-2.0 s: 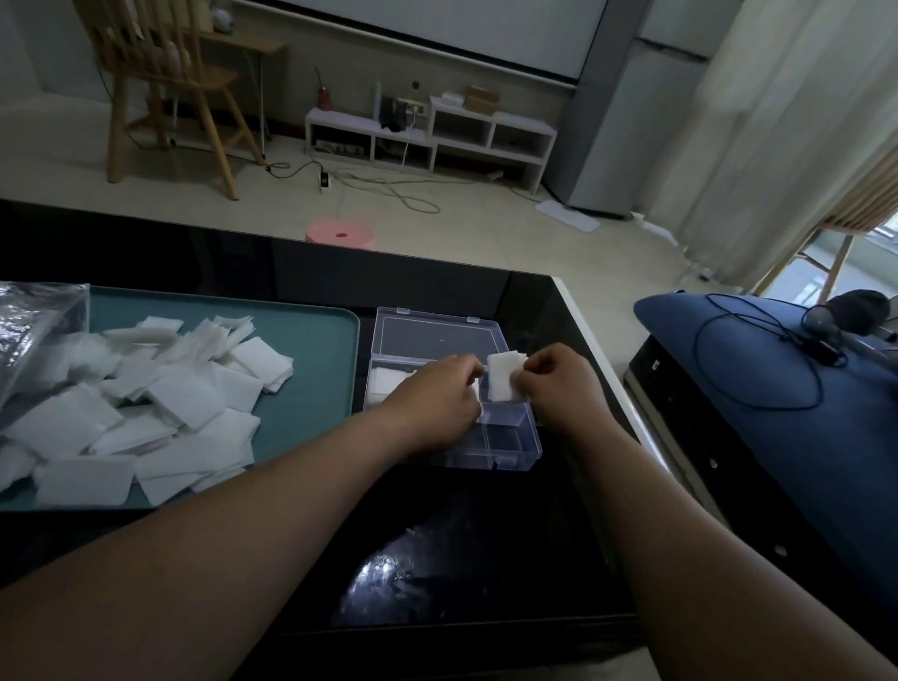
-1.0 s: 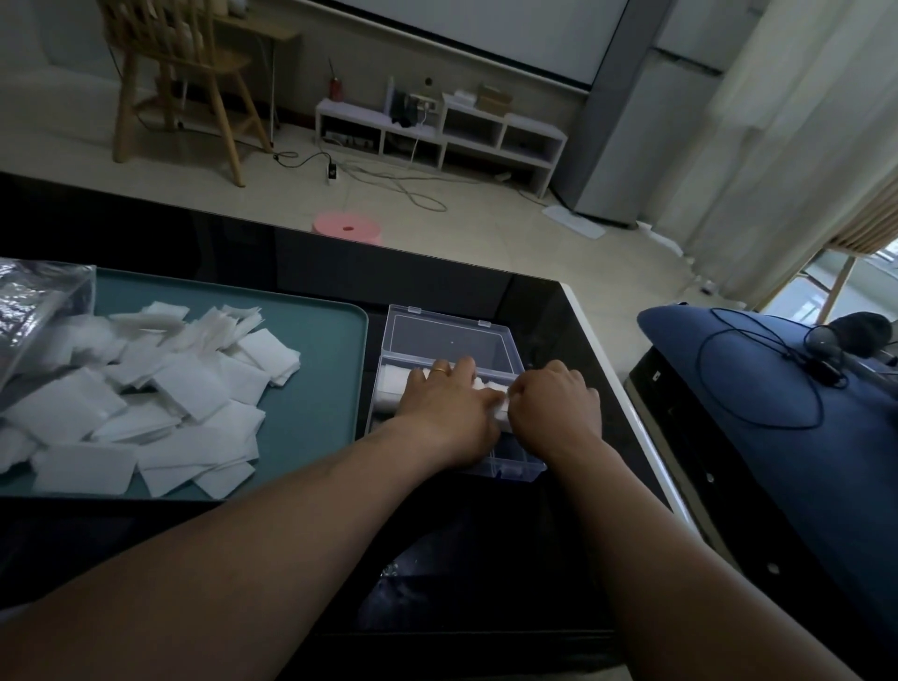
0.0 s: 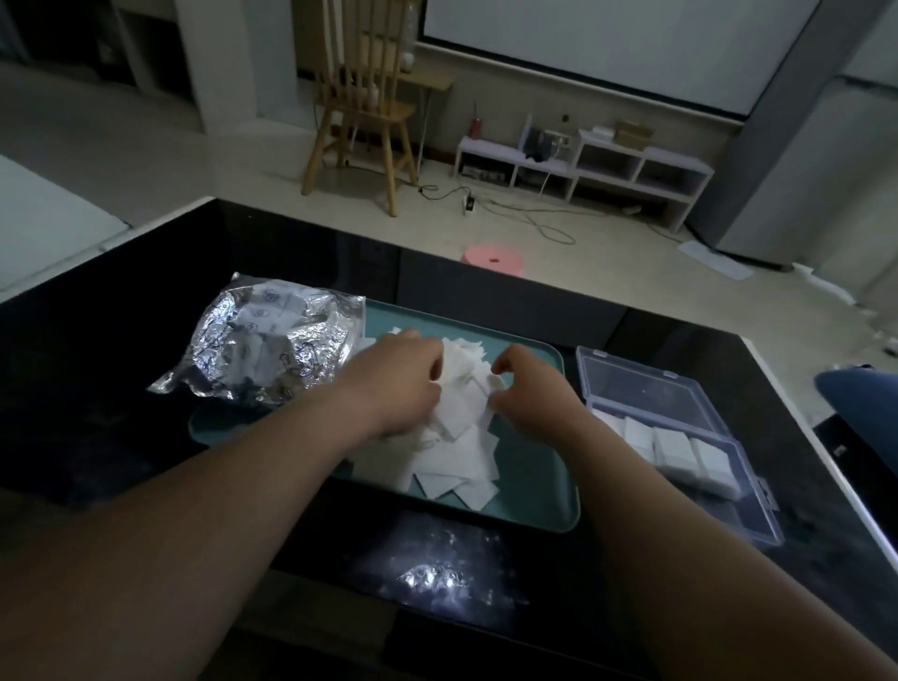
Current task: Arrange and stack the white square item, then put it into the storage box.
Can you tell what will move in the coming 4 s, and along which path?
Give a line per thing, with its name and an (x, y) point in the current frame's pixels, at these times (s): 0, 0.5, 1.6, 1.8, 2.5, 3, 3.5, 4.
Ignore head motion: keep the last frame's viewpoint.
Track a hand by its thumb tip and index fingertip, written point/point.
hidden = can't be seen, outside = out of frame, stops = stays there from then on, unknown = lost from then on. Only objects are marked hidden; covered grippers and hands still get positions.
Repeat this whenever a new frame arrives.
stack of white square pads: hidden hidden (349, 422) (326, 434) (414, 468) (378, 417) (372, 399) (377, 400)
left hand: (434, 383)/(434, 375) (457, 383)/(448, 344) (375, 380)/(375, 377) (351, 389)/(349, 390) (444, 406)/(461, 431) (390, 380)/(384, 386) (399, 394)/(396, 390) (405, 404)/(408, 399)
right hand: (494, 397)/(494, 372) (499, 409)/(513, 395) (380, 473)/(395, 449) (381, 466)/(392, 440) (424, 434)/(435, 440) (474, 442)/(472, 426) (462, 419)/(457, 414) (447, 418)/(451, 425)

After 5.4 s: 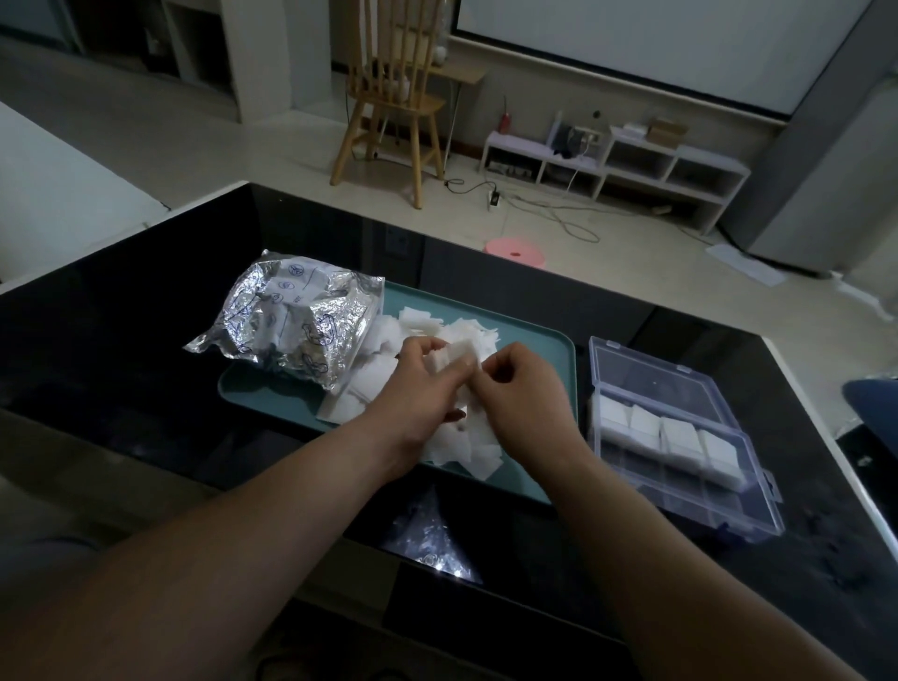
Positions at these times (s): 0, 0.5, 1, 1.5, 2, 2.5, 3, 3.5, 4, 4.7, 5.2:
stack of white square pads: (450, 359) (428, 365) (456, 392) (461, 402) (474, 382) (547, 396) (634, 426) (662, 457) (657, 466) (615, 457) (615, 457)
left hand: (470, 353)/(448, 340) (434, 329)/(437, 328) (470, 343)/(497, 367) (468, 330)/(492, 374) (465, 354)/(499, 367) (515, 352)/(537, 364) (577, 398)/(585, 380) (601, 443)/(614, 424) (617, 448)/(612, 441) (458, 354)/(475, 354) (436, 419)/(448, 363)
right hand: (474, 365)/(483, 378) (482, 376)/(481, 360) (433, 415)/(470, 388) (428, 439)/(464, 393) (457, 414)/(485, 393) (512, 402)/(539, 402) (605, 409)/(612, 410) (640, 458)/(651, 460) (627, 456)/(632, 468) (536, 379)/(535, 381) (499, 411)/(509, 391)

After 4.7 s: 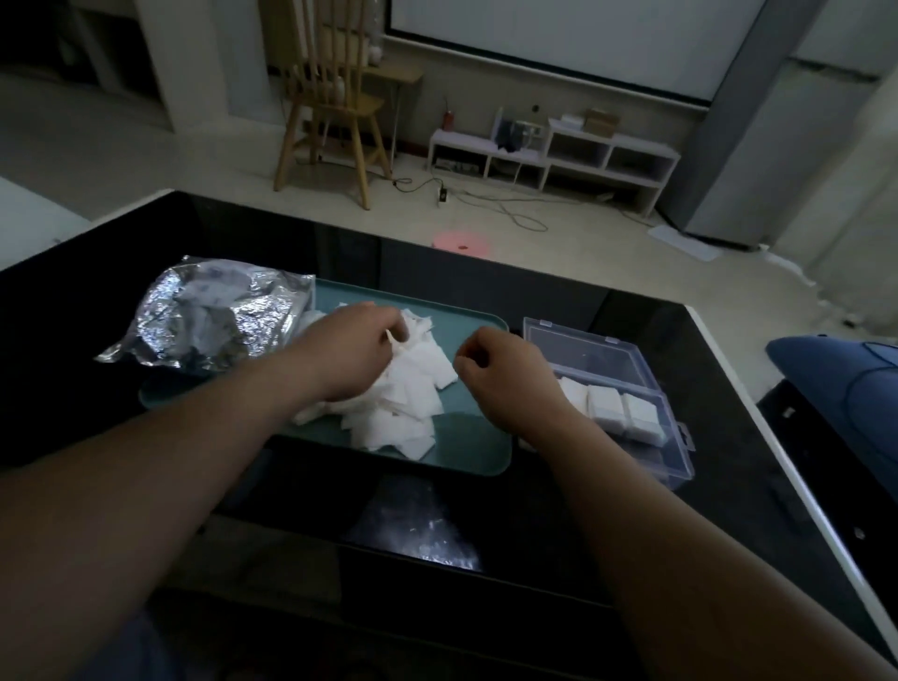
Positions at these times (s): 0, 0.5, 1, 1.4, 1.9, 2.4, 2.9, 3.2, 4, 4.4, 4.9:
stack of white square pads: hidden hidden (378, 361) (376, 360) (398, 378) (402, 365) (407, 370) (411, 375) (424, 362) (424, 370) (437, 339)
left hand: (384, 341)/(402, 340) (371, 407)/(381, 353) (362, 337)/(369, 344) (378, 324)/(390, 323) (396, 329)/(415, 334) (386, 330)/(405, 328) (404, 331)/(421, 347) (409, 327)/(426, 341) (393, 363)/(422, 326) (402, 356)/(425, 313) (419, 340)/(433, 346)
right hand: (460, 358)/(460, 361) (433, 394)/(442, 374) (434, 357)/(433, 364) (416, 333)/(415, 338) (414, 343)/(413, 349) (415, 340)/(414, 341) (413, 343)/(416, 345) (417, 342)/(418, 342) (445, 342)/(439, 335) (424, 356)/(437, 355) (451, 330)/(442, 338)

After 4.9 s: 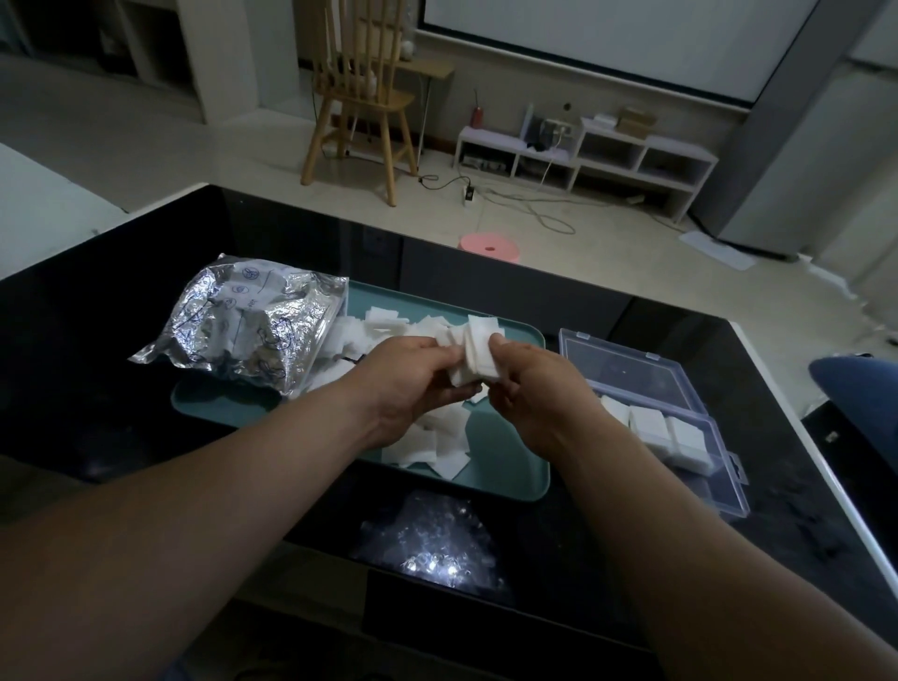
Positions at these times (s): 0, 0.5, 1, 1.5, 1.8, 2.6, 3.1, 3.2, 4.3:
stack of white square pads: (476, 352) (475, 355) (475, 356) (438, 352) (446, 367) (369, 344) (370, 353) (378, 358) (421, 377)
thin white square pad: hidden hidden hidden hidden hidden (404, 429) (442, 394) (465, 368) (443, 359)
left hand: (457, 353)/(471, 359) (453, 339)/(475, 356) (462, 351)/(478, 364) (457, 313)/(472, 335) (471, 318)/(493, 352) (396, 318)/(387, 321) (395, 327)/(399, 324) (405, 333)/(411, 330) (461, 330)/(483, 354)
right hand: (491, 343)/(481, 351) (490, 344)/(486, 353) (483, 347)/(480, 354) (431, 368)/(460, 338) (425, 410)/(463, 368) (400, 450)/(388, 399) (430, 386)/(435, 390) (451, 362)/(449, 371) (449, 351)/(441, 357)

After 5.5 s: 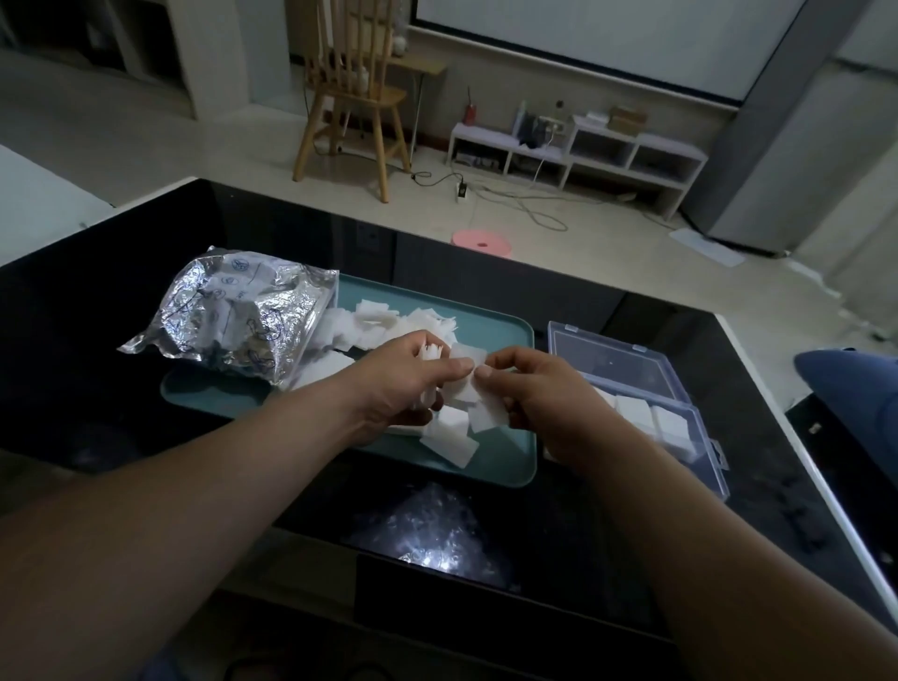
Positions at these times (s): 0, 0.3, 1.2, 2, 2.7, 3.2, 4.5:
stack of white square pads: (429, 374) (430, 370) (432, 365) (445, 391) (442, 370) (473, 386) (577, 415)
thin white square pad: (477, 390) (466, 387) (472, 358) (477, 354) (484, 343) (500, 354) hidden
left hand: (477, 359)/(458, 361) (471, 366)/(459, 355) (475, 330)/(463, 342) (485, 367)/(500, 371) (463, 333)/(479, 347) (498, 361)/(522, 377) (613, 359)/(629, 396)
right hand: (477, 372)/(479, 376) (469, 376)/(466, 372) (466, 364)/(456, 362) (479, 362)/(471, 359) (500, 345)/(492, 348) (513, 347)/(508, 350) (567, 434)/(594, 399)

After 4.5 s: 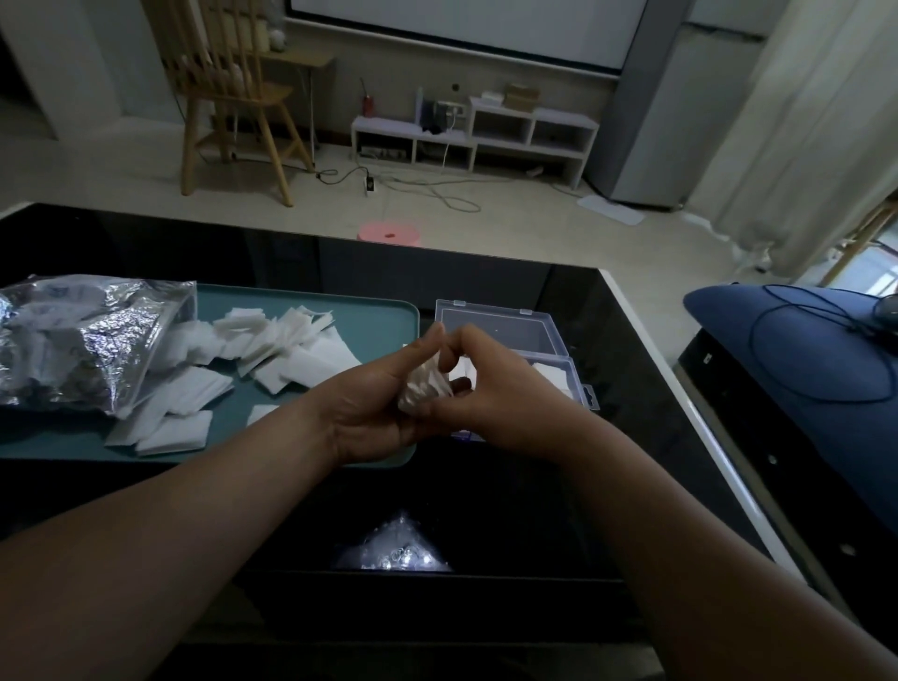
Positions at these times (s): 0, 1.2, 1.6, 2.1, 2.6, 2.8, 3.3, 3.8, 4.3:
stack of white square pads: (427, 385) (421, 384) (425, 378) (470, 360) (488, 394) (485, 406) (491, 416) (483, 418) hidden
left hand: (449, 323)/(479, 357) (443, 316)/(483, 360) (441, 309)/(472, 350) (458, 294)/(488, 322) (459, 387)/(468, 374) (460, 396)/(474, 376) (483, 395)/(482, 399) (474, 386)/(473, 382) (232, 306)/(250, 294)
right hand: (416, 405)/(442, 367) (412, 412)/(437, 377) (417, 398)/(440, 359) (471, 365)/(485, 348) (494, 402)/(496, 400) (493, 411)/(501, 416) (500, 407)/(510, 406) (486, 383)/(481, 387) (359, 338)/(358, 348)

